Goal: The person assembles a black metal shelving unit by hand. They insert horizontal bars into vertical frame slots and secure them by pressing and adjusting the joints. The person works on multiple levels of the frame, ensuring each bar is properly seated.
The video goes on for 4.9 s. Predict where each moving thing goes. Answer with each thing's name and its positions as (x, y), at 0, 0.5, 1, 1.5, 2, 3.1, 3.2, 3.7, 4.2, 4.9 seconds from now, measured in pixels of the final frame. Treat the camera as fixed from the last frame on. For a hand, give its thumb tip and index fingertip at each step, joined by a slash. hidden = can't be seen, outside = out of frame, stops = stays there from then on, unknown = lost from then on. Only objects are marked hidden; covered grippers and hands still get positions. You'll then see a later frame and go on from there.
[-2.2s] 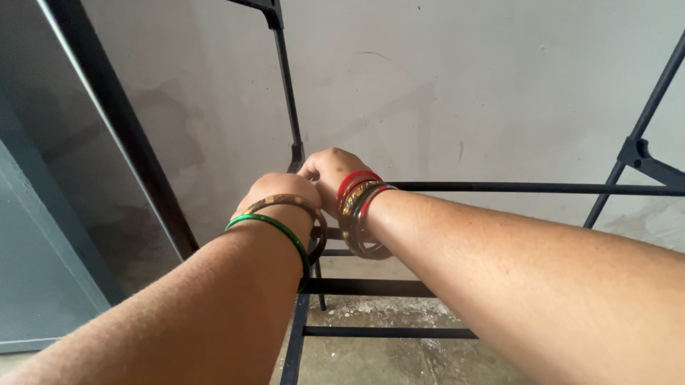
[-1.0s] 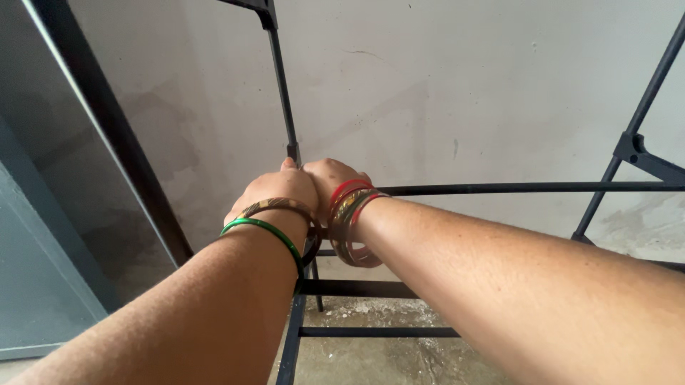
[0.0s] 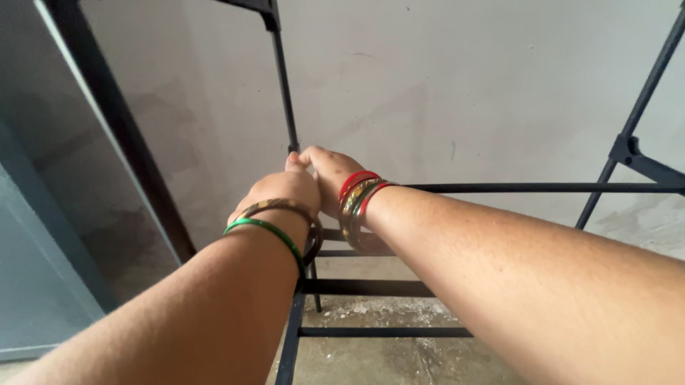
black metal rod: (482, 188) (484, 187) (480, 189) (457, 186) stops
black metal rod: (401, 288) (401, 288) (401, 288) (401, 288) (401, 288) (399, 265) (407, 267) (406, 265) (466, 258) (450, 260)
black shelving rack frame: (380, 332) (386, 335) (395, 335) (467, 258) (467, 258) outside outside (684, 199) outside outside
left hand: (294, 155)/(292, 209) (303, 155)/(296, 200) (318, 157)/(294, 196) (396, 163)/(371, 139) (649, 312)/(647, 242) (677, 281)/(675, 276) outside (680, 280)/(681, 278) outside outside
right hand: (294, 165)/(304, 169) (308, 185)/(316, 198) (319, 198)/(336, 198) (448, 214)/(461, 221) (661, 257)/(663, 229) outside/(663, 192) outside/(675, 200) outside outside outside

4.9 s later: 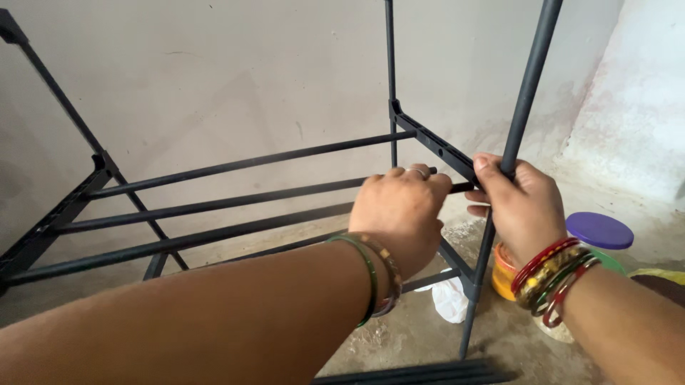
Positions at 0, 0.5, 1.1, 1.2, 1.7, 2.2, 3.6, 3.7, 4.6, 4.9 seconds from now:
black metal rod: (246, 200) (246, 200) (246, 200) (246, 200) (246, 200) (246, 200) (246, 200) (266, 197) (433, 168) (433, 171)
black metal rod: (236, 231) (246, 225) (267, 219) (263, 222) (271, 233) (262, 225) (465, 178) (410, 192) stops
black shelving rack frame: (444, 150) (440, 149) (442, 149) (442, 148) (445, 147) (444, 151) (436, 146) (457, 165) (439, 149) (434, 148)
left hand: (430, 226)/(436, 200) (440, 199)/(449, 195) (448, 189)/(453, 195) (445, 195)/(451, 198) (454, 214)/(464, 210) (437, 198)/(446, 198) (454, 191)/(452, 199) (450, 154)/(438, 163) (433, 178)/(439, 171) (426, 180)/(430, 177)
right hand: (484, 166)/(475, 168) (469, 167)/(462, 164) (474, 167)/(474, 171) (475, 167)/(475, 171) (473, 163)/(477, 167) (474, 175)/(477, 175) (477, 180)/(469, 169) (481, 189)/(471, 169) (440, 159)/(437, 169) (438, 166)/(449, 173)

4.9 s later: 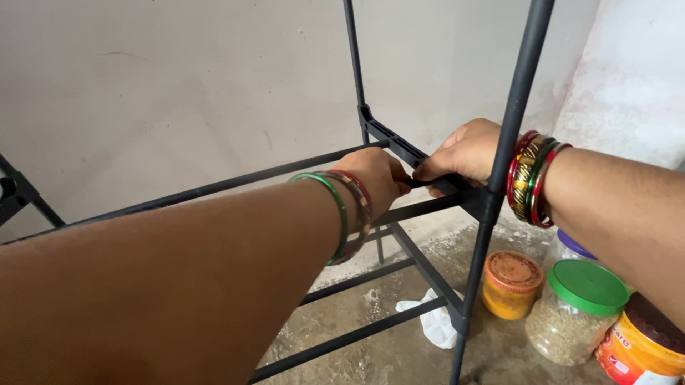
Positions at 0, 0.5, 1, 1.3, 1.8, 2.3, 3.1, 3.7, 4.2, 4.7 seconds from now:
black metal rod: (411, 183) (410, 181) (185, 232) (206, 211) (399, 164) (248, 188) (401, 152) (402, 156) (405, 165) (405, 167)
left hand: (405, 192)/(409, 188) (391, 193)/(393, 198) (409, 185)/(397, 194) (387, 170)/(378, 179) (387, 172)/(386, 178) (382, 153)/(376, 158) (382, 163)/(383, 165) (390, 155)/(383, 169) (401, 165)/(386, 176) (392, 168)/(390, 176)
right hand: (418, 176)/(430, 183) (427, 165)/(429, 177) (425, 155)/(419, 173) (424, 161)/(418, 178) (418, 174)/(413, 177) (406, 178)/(426, 172) (409, 163)/(423, 176) (411, 163)/(410, 171) (417, 149)/(411, 167) (410, 148)/(398, 163)

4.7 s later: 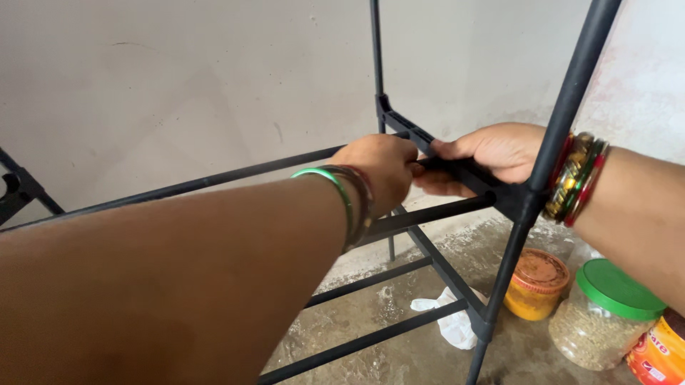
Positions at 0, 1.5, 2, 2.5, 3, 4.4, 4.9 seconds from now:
black metal rod: (428, 164) (144, 241) stops
black metal rod: (398, 221) (155, 281) (160, 279) (145, 287) (150, 274) (173, 275) (179, 277)
black shelving rack frame: (430, 148) (429, 159) (429, 162) (422, 163) (423, 156) (430, 160) (433, 162)
left hand: (412, 165)/(409, 174) (434, 206)/(435, 203) (416, 214)/(420, 211) (426, 212)/(440, 209) (404, 221)/(457, 185) (423, 224)/(443, 202) (418, 232)/(433, 218)
right hand: (430, 144)/(417, 160) (477, 198)/(466, 194) (465, 200)/(460, 196) (459, 211)/(444, 195) (472, 199)/(464, 187) (481, 200)/(465, 190) (477, 204)/(465, 177)

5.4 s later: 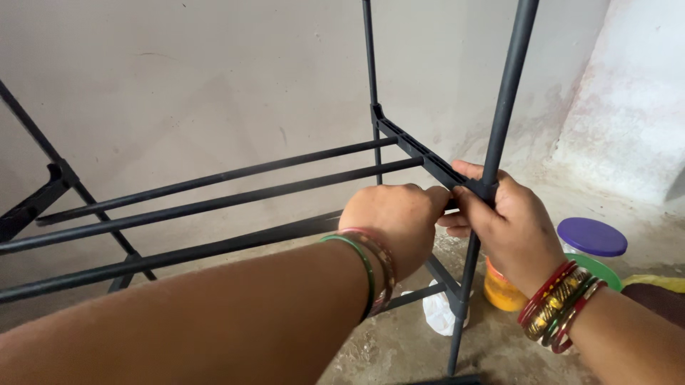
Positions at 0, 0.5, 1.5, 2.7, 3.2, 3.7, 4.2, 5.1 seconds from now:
left hand: (418, 225)/(435, 211) (412, 225)/(425, 215) (416, 226)/(426, 216) (417, 201)/(429, 194) (415, 210)/(432, 193) (420, 223)/(438, 211) (416, 218)/(428, 209) (414, 212)/(420, 207)
right hand: (461, 192)/(450, 170) (458, 192)/(448, 182) (456, 185)/(474, 151) (459, 199)/(450, 169) (464, 196)/(453, 168) (461, 186)/(451, 166) (464, 190)/(450, 169) (460, 182)/(454, 182)

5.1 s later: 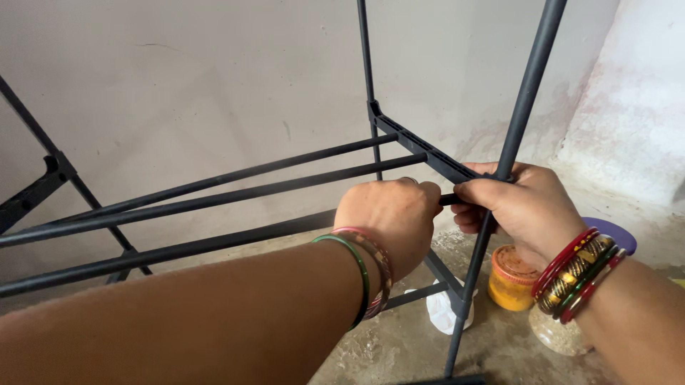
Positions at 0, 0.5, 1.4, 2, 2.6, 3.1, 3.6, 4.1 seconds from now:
black metal rod: (214, 243) (210, 236) (208, 237) (213, 236) (214, 239) (226, 236) (262, 225) (227, 223)
left hand: (415, 214)/(421, 209) (430, 206)/(424, 205) (420, 204)/(433, 195) (416, 205)/(441, 186) (424, 205)/(441, 190) (425, 205)/(443, 175) (434, 204)/(471, 177) (442, 218)/(482, 116)

